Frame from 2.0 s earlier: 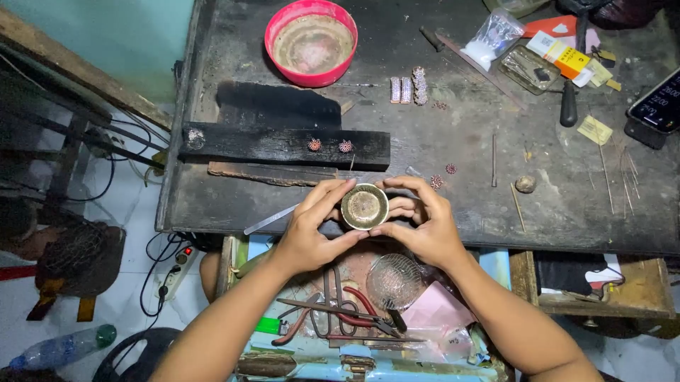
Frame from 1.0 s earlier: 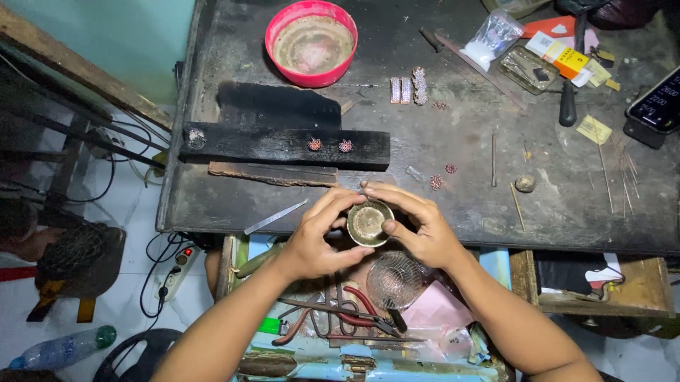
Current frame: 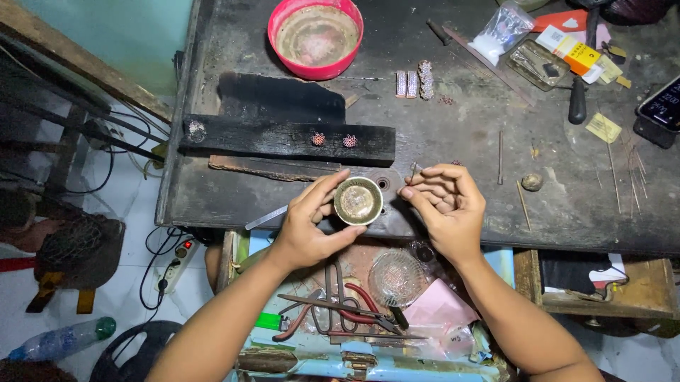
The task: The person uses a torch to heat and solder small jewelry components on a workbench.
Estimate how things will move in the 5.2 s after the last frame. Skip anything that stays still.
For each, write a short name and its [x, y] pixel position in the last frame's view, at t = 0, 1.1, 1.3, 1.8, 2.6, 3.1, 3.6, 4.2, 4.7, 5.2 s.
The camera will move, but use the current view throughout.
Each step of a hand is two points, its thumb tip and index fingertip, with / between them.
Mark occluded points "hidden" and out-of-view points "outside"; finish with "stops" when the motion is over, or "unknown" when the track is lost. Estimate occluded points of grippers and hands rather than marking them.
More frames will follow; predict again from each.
small round metal cup: [358, 201] [312, 33] [310, 34] [308, 37] [307, 33] [293, 55] [289, 90] [363, 213] [363, 214] [358, 210]
thin soldering pick with red handle: [410, 178] [421, 164] [420, 164] [419, 164] [418, 165] [418, 168] [413, 173] [412, 178] [410, 181] [408, 184]
left hand: [361, 229]/[347, 174] [322, 59]/[305, 4] [319, 60]/[304, 7] [317, 64]/[302, 9] [318, 58]/[298, 5] [302, 82]/[283, 34] [296, 117]/[277, 68] [369, 239]/[354, 191] [370, 238]/[355, 193] [364, 235]/[349, 190]
right hand: [408, 189]/[427, 174] [416, 185]/[419, 175] [416, 184]/[418, 175] [415, 185]/[417, 175] [415, 186]/[417, 176] [414, 187]/[419, 177] [412, 188]/[415, 175] [410, 187]/[409, 181] [406, 194]/[397, 189] [403, 198]/[406, 179]

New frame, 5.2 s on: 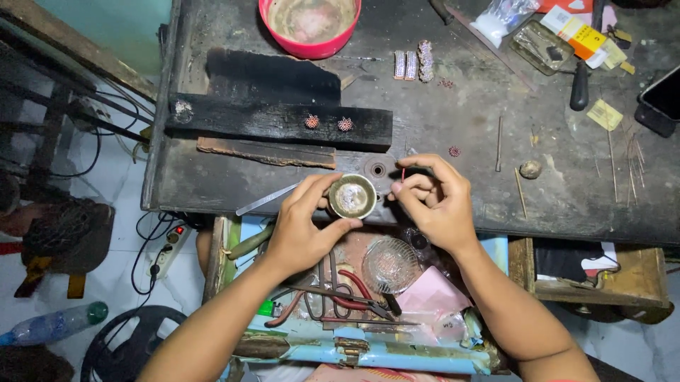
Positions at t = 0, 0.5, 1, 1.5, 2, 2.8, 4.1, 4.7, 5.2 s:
small round metal cup: [352, 196] [348, 195] [359, 204] [373, 197] [376, 193] [385, 184] stops
thin soldering pick with red handle: [404, 170] [386, 211] [375, 173] [392, 169] [396, 168] [407, 158] stops
pliers with bright red handles: [365, 300] [365, 300] [365, 300] [365, 300] [362, 295] [334, 217] [290, 192] [284, 196] [286, 188]
left hand: [358, 222]/[343, 175] [355, 219]/[340, 174] [359, 227]/[354, 180] [347, 232]/[336, 192] [344, 311]/[350, 312] [301, 230]/[302, 231] [312, 208]/[306, 182] [299, 198]/[299, 189] [326, 217]/[312, 185]
right hand: [399, 184]/[402, 164] [384, 251]/[381, 212] [363, 230]/[371, 173] [369, 220]/[390, 161] [372, 220]/[394, 160] [382, 211]/[406, 154] stops

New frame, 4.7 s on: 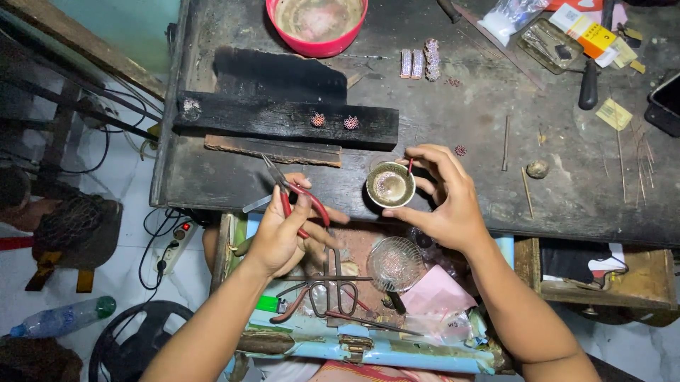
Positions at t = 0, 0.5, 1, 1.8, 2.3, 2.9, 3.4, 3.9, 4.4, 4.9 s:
small round metal cup: [390, 186] [391, 184] [392, 184] [391, 187] [387, 187] [380, 191] [374, 200] [371, 207] stops
thin soldering pick with red handle: [411, 159] [413, 158] [414, 158] [412, 161] [410, 163] [404, 169] [399, 176] [394, 184] [392, 187] [389, 188]
pliers with bright red handles: [291, 193] [294, 185] [282, 178] [292, 176] [285, 184] [317, 202] [332, 211] [330, 214] [336, 212] [338, 219]
left hand: [305, 196]/[306, 186] [332, 214]/[318, 182] [328, 189]/[325, 177] [315, 193]/[322, 176] [307, 176]/[314, 176] [333, 200]/[331, 192] [347, 210]/[349, 205] [345, 214]/[348, 211] [350, 212]/[355, 208] [353, 219]/[356, 216]
right hand: [387, 212]/[410, 153] [388, 211]/[413, 152] [389, 212]/[414, 154] [388, 215]/[411, 156] [384, 214]/[411, 158] [372, 218]/[404, 161] [369, 226]/[399, 171] [365, 235]/[391, 178] [365, 239]/[388, 182] [365, 240]/[387, 182]

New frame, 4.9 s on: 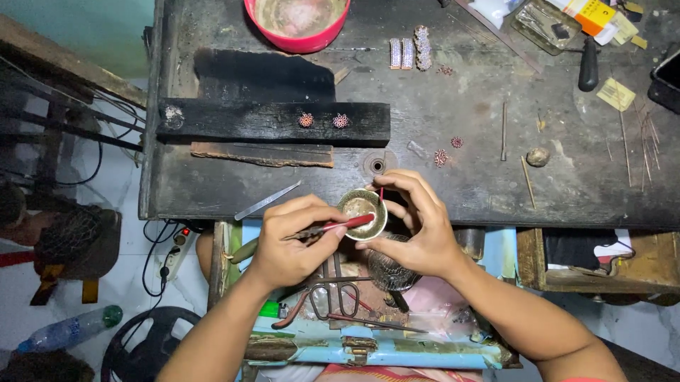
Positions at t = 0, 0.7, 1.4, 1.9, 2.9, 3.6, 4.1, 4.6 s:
small round metal cup: [361, 214] [361, 215] [360, 215] [362, 213] [361, 214] [369, 202] [368, 202] [353, 203]
thin soldering pick with red handle: [381, 189] [380, 190] [381, 190] [381, 189] [381, 189] [391, 180] [392, 180] [382, 179]
pliers with bright red handles: [327, 227] [322, 225] [320, 218] [326, 219] [325, 226] [309, 250] [332, 303] [332, 303]
left hand: [344, 224]/[347, 221] [337, 221]/[340, 218] [334, 215]/[338, 211] [338, 219]/[343, 215] [340, 226]/[344, 219] [317, 246]/[328, 254] [350, 247]/[339, 181] [354, 231]/[341, 178]
right hand: [360, 244]/[379, 182] [359, 245]/[378, 183] [358, 243]/[376, 183] [358, 242]/[378, 181] [358, 243]/[378, 182] [365, 229]/[390, 171] [365, 231]/[392, 172] [362, 251]/[379, 172]

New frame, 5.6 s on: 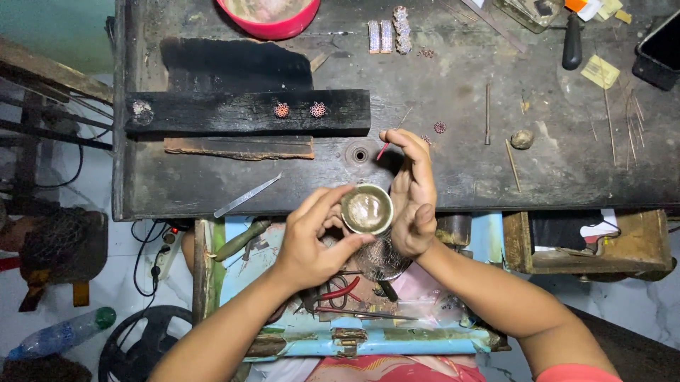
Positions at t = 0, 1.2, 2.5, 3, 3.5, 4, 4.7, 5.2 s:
small round metal cup: [367, 209] [372, 210] [370, 208] [376, 214] [376, 213] [356, 208] [343, 196] [349, 188]
thin soldering pick with red handle: [387, 143] [392, 145] [399, 152] [391, 158] [388, 161] [387, 161] [404, 155] [381, 160]
left hand: [367, 236]/[351, 185] [376, 236]/[358, 190] [373, 233]/[355, 184] [380, 240]/[362, 191] [377, 238]/[364, 190] [362, 232]/[344, 186] [347, 221]/[329, 177] [354, 214]/[335, 170]
right hand: [430, 204]/[396, 135] [437, 200]/[401, 134] [443, 206]/[401, 145] [434, 207]/[394, 149] [430, 206]/[393, 154] [420, 202]/[391, 153] [419, 197]/[408, 147] [385, 163]/[384, 154]

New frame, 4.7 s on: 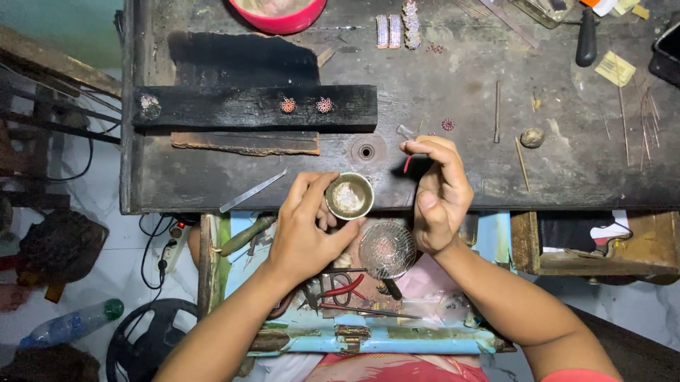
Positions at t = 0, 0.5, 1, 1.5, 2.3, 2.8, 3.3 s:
small round metal cup: [348, 195] [354, 187] [359, 183] stops
thin soldering pick with red handle: [410, 155] [387, 159] [393, 158] [394, 156] [390, 156] [402, 150] [392, 162]
left hand: [352, 220]/[334, 175] [359, 213]/[341, 169] [366, 210]/[344, 165] [365, 208]/[343, 163] [361, 212]/[336, 163] [336, 313]/[342, 265] [319, 354]/[314, 340]
right hand: [426, 198]/[415, 147] [391, 163]/[391, 153] [388, 166]/[389, 152] [389, 166]/[390, 152] [388, 167]/[389, 149] [399, 172]/[410, 153] [410, 170]/[418, 159]

